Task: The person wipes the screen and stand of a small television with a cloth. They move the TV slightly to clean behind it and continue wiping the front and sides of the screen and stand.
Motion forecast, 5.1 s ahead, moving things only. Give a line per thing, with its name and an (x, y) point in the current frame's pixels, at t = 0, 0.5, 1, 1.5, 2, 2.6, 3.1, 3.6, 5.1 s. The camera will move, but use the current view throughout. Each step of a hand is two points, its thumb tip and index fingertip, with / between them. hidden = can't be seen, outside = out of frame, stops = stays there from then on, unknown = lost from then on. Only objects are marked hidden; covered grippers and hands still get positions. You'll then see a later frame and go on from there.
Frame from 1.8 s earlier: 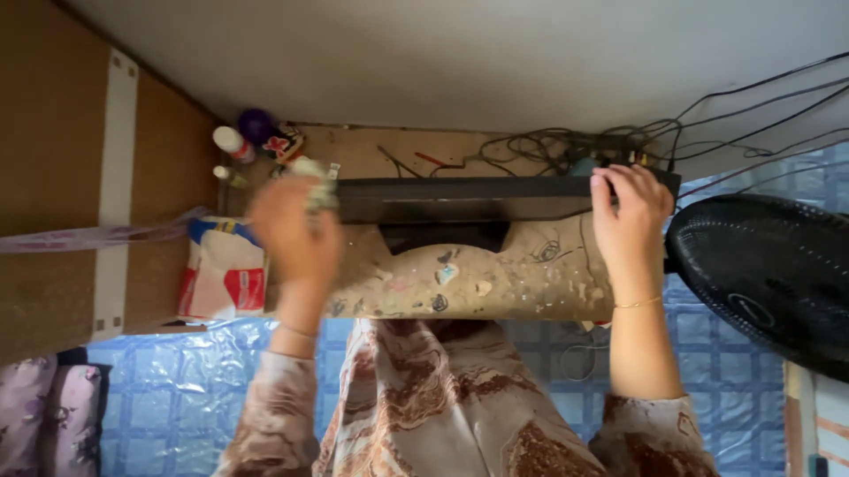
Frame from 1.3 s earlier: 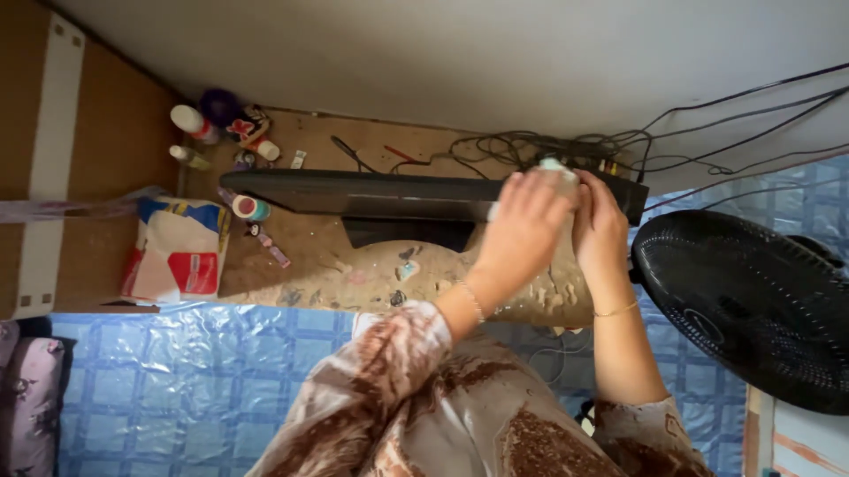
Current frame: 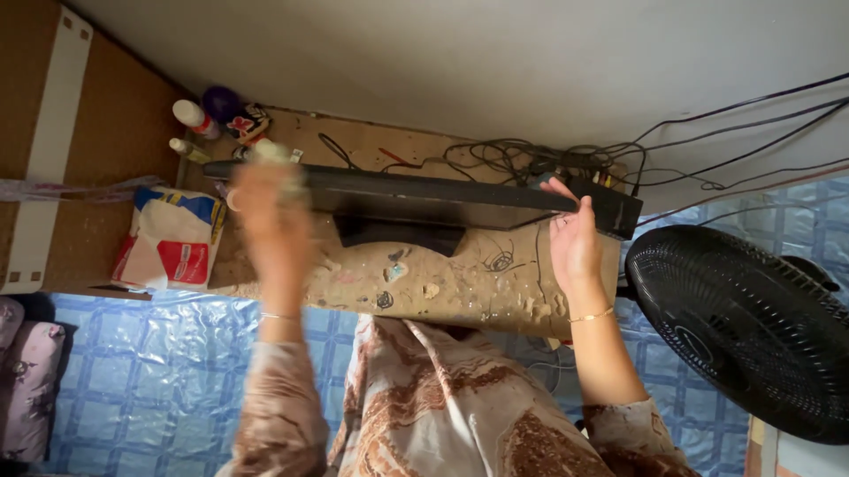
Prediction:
pale green cloth: (279, 170) (532, 185) (236, 167) (551, 195) (234, 169) (333, 184) (264, 228) (229, 210) (281, 242)
left hand: (298, 186)/(291, 161) (527, 220)/(544, 196) (255, 186)/(258, 164) (550, 238)/(571, 211) (260, 191)/(257, 160) (338, 223)/(342, 185) (242, 218)/(224, 191) (215, 205)/(209, 171) (267, 234)/(254, 204)
right hand: (588, 197)/(551, 180) (584, 195)/(554, 181) (582, 205)/(548, 190) (571, 202)/(548, 190) (575, 201)/(545, 186) (443, 215)/(434, 198) (395, 226)/(391, 206) (398, 221)/(392, 203) (400, 216)/(395, 199)

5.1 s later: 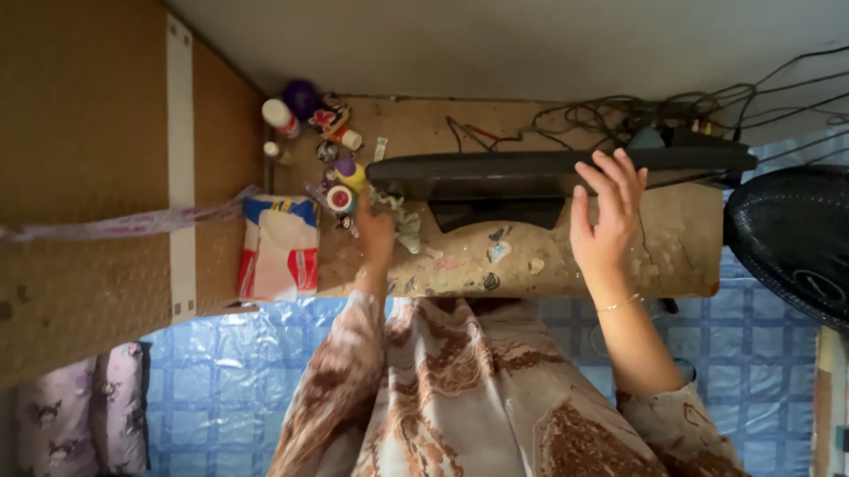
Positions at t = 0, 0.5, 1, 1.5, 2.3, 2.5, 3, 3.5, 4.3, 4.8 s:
pale green cloth: (397, 220) (382, 188) (375, 184) (386, 201) (396, 206) (410, 212) (433, 225) (473, 224) (454, 214) (557, 203)
left hand: (384, 212)/(367, 182) (372, 188)/(365, 155) (367, 196)/(358, 159) (383, 193)/(364, 162) (390, 201)/(370, 175) (391, 208)/(373, 188) (416, 208)/(410, 194) (464, 213)/(463, 204) (432, 189)/(435, 166) (484, 133)/(483, 123)
right hand: (581, 187)/(580, 169) (584, 186)/(585, 167) (582, 187)/(582, 166) (582, 189)/(583, 169) (580, 191)/(583, 170) (579, 192)/(583, 171) (578, 195)/(584, 173) (554, 225)/(564, 207) (477, 194)/(471, 197) (574, 189)/(568, 188)

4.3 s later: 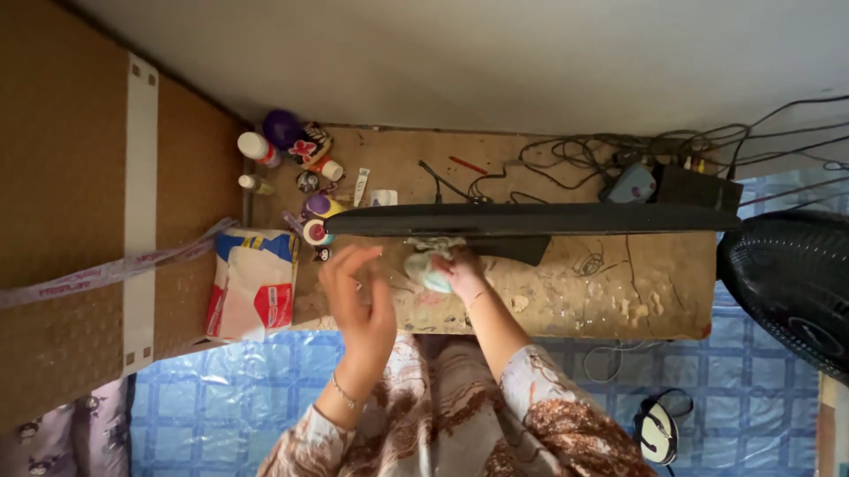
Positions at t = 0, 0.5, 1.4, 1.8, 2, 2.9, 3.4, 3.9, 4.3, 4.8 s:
pale green cloth: (431, 265) (535, 251) (497, 259) (557, 250) (651, 211) (706, 248) (599, 268) (481, 268) (558, 264) (339, 268)
left hand: (376, 271)/(377, 250) (419, 222)/(419, 209) (423, 222)/(425, 213) (426, 221)/(430, 212) (428, 223)/(432, 214) (425, 244)/(427, 239) (423, 244)/(427, 240) (430, 245)/(432, 236) (426, 242)/(424, 238) (424, 239)/(418, 237)
right hand: (453, 244)/(448, 247) (551, 236)/(546, 236) (512, 238)/(510, 239) (583, 237)/(570, 235) (660, 227)/(653, 222) (705, 265)/(717, 247) (604, 259)/(600, 251) (488, 265)/(477, 261) (564, 258)/(553, 252) (374, 262)/(356, 256)

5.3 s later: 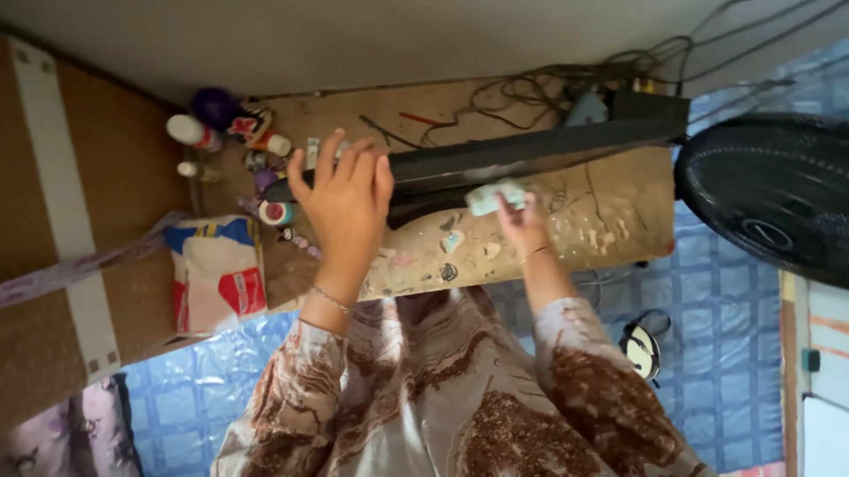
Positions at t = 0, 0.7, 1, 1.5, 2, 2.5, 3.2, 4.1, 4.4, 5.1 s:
pale green cloth: (495, 197) (686, 132) (474, 136) (517, 143) (407, 153) (581, 141) (334, 189) (323, 195) (548, 151) (294, 214)
left hand: (381, 158)/(376, 157) (383, 163)/(382, 155) (321, 186)/(298, 163) (304, 192)/(280, 166) (299, 189)/(278, 166) (298, 192)/(282, 170) (299, 194)/(283, 173) (293, 186)/(280, 166) (299, 191)/(284, 168) (236, 204)/(284, 167)
right hand: (524, 180)/(513, 179) (665, 157)/(675, 129) (449, 187)/(455, 171) (498, 186)/(506, 153) (400, 204)/(400, 176) (544, 164)/(567, 128) (352, 216)/(338, 177) (341, 230)/(319, 198) (548, 161)/(572, 120) (322, 238)/(263, 203)

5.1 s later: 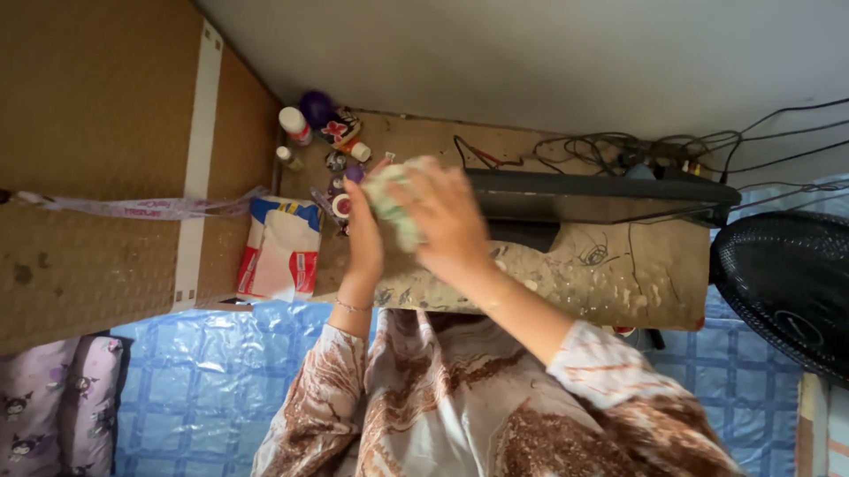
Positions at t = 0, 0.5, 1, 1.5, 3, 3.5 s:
pale green cloth: (397, 201) (654, 202) (371, 187) (669, 218) (565, 241) (574, 245)
left hand: (344, 181)/(385, 161) (369, 180)/(383, 159) (335, 183)/(370, 162) (474, 185)/(476, 152) (579, 214)/(588, 181) (501, 225)/(497, 186)
right hand: (409, 230)/(380, 184) (654, 210)/(668, 186) (383, 213)/(365, 168) (666, 218)/(687, 198) (586, 216)/(574, 217) (593, 228)/(589, 231)

